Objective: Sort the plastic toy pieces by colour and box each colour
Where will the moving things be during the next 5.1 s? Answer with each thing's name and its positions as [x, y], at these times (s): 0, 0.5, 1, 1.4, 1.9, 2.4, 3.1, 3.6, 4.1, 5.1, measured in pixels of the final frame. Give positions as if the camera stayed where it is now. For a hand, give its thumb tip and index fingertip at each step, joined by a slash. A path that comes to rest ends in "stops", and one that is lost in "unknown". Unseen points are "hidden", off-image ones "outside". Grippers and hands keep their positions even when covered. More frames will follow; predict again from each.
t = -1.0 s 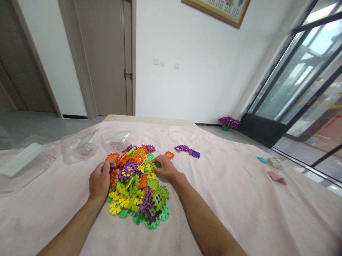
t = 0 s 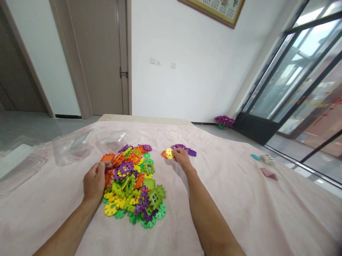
yellow snowflake disc: [169, 153] [178, 161] stops
lime open square frame: [148, 167] [148, 167] [153, 161] [195, 152] [210, 160] [206, 159] stops
lime window tile: [154, 198] [154, 198] [154, 198] [154, 198] [154, 198] [154, 198] [155, 197] [182, 158] [187, 158] [201, 157]
right hand: [173, 152]/[172, 156] [157, 162]/[155, 159] [157, 160]/[157, 159] [198, 152]/[198, 150] [197, 158]/[195, 154] [179, 155]/[176, 153] [155, 196]/[155, 189] [186, 155]/[187, 156] [196, 158]/[195, 155] [163, 186]/[160, 180]

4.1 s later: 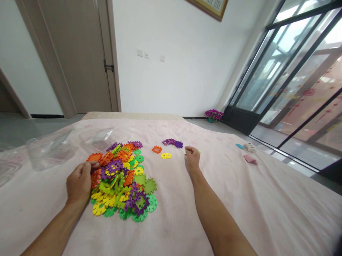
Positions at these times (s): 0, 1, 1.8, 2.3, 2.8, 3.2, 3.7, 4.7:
lime window tile: [177, 151] [189, 149] hidden hidden hidden hidden hidden hidden
lime solid square tile: [150, 186] [152, 183] [185, 151] [192, 150] [192, 150] [192, 150] hidden hidden
lime solid square tile: [140, 180] [140, 180] [140, 180] [140, 180] [146, 171] [168, 153] [188, 150] [189, 149]
right hand: [186, 151]/[185, 148] [153, 180]/[151, 175] [189, 150]/[188, 148] [168, 155]/[167, 153] [148, 174]/[149, 167] [171, 152]/[171, 150] [184, 149]/[184, 147] [143, 171]/[144, 173]

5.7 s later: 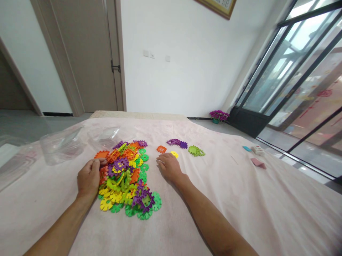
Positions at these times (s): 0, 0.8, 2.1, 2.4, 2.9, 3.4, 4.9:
green snowflake disc: [144, 167] [159, 158] hidden hidden [164, 165] stops
green snowflake disc: [143, 176] [143, 176] [158, 163] [166, 159] [163, 163] stops
right hand: [159, 161]/[156, 161] [161, 158]/[158, 158] [158, 163]/[158, 161] [167, 159]/[163, 157] [169, 158]/[168, 161] [161, 159]/[159, 160] [161, 151]/[161, 151]

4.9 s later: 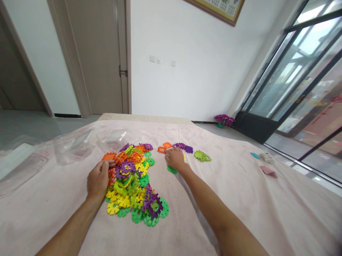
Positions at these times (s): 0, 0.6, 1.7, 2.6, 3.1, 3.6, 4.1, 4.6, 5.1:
purple square frame: [148, 147] [148, 147] [159, 144] [178, 143] [178, 143] [178, 143] [178, 143] [178, 143] hidden
orange square tile: hidden hidden [147, 151] [147, 151] [150, 148] [160, 145] stops
purple toothed ring tile: [127, 168] [127, 168] [127, 168] [127, 168] [127, 168] [127, 168] [127, 168] [128, 165] [172, 145]
right hand: [167, 156]/[167, 155] [180, 147]/[179, 149] [164, 146]/[161, 145] [152, 154]/[150, 149] [153, 149]/[152, 149] [169, 145]/[169, 141] [133, 166]/[131, 160] [129, 167]/[128, 165] [175, 144]/[173, 143]

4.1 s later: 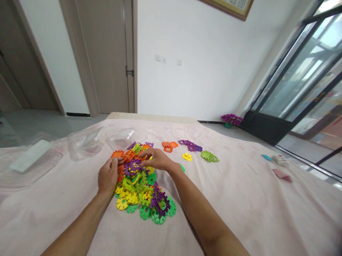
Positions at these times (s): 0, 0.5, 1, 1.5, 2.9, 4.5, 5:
purple toothed ring tile: [134, 166] [135, 163] [179, 144] [182, 142] [186, 143] hidden hidden
purple square frame: [129, 171] [129, 171] [129, 171] [129, 171] [166, 150] [182, 150] [181, 149]
yellow snowflake disc: hidden [134, 166] [134, 166] [134, 166] [171, 146] [182, 156] [182, 156]
lime window tile: hidden hidden hidden hidden [161, 145] [179, 146] [170, 153]
right hand: [141, 164]/[139, 158] [137, 165]/[136, 163] [182, 143]/[180, 142] [185, 144]/[183, 140] [169, 147]/[167, 144] [181, 145]/[179, 147] [179, 143]/[179, 145]

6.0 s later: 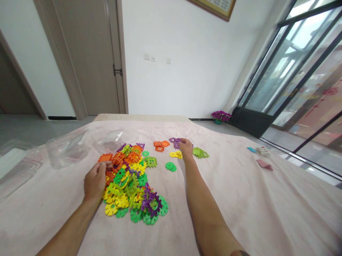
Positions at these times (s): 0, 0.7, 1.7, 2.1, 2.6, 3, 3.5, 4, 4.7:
purple square frame: [173, 146] [179, 144] stops
lime window tile: [151, 162] [153, 159] [199, 152] stops
green snowflake disc: [149, 160] [149, 160] [149, 160] [150, 158] [159, 154] [169, 165] stops
green snowflake disc: [145, 154] [145, 154] [145, 154] [145, 154] [145, 154] [145, 154] [146, 154] [153, 157] [167, 165]

